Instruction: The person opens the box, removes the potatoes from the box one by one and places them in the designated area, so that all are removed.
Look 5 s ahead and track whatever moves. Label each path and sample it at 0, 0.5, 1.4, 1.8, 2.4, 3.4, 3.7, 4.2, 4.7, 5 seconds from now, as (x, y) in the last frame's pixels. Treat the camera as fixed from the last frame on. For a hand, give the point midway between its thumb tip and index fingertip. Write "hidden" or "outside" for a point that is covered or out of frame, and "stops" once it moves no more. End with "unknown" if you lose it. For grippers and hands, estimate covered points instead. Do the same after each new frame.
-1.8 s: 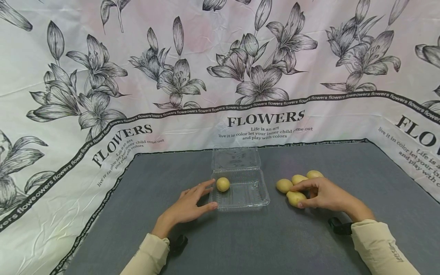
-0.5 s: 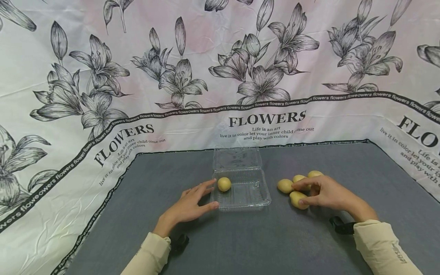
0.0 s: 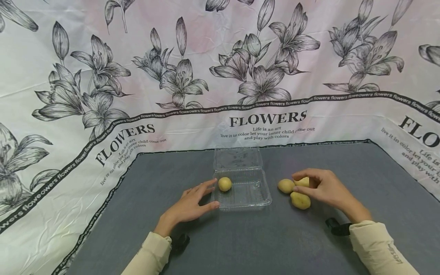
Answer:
right hand: (295, 183) (286, 181) (263, 184) (255, 184) (247, 184) (239, 182) (238, 182) (235, 180) (230, 182) (229, 181)

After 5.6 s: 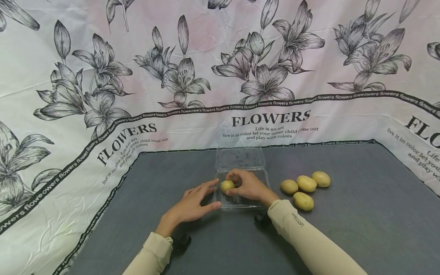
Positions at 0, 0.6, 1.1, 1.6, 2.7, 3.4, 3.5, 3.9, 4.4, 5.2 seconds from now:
small round yellow potato: (228, 187) (228, 189) (227, 190) (228, 188) (231, 188) (235, 187) (235, 187) (239, 187) (243, 187) (252, 185)
right hand: (229, 186) (227, 187) (227, 188) (229, 187) (232, 187) (236, 187) (237, 186) (241, 186) (244, 187) (253, 185)

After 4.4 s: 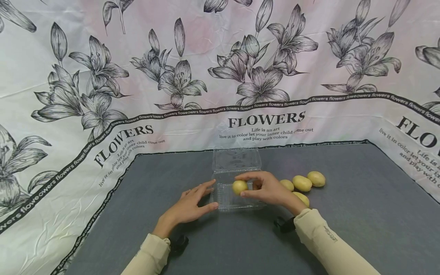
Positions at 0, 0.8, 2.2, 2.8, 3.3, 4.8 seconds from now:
small round yellow potato: (240, 187) (249, 185) (282, 183) (302, 184) (313, 189) (314, 197)
right hand: (241, 187) (249, 185) (283, 182) (302, 182) (312, 186) (315, 194)

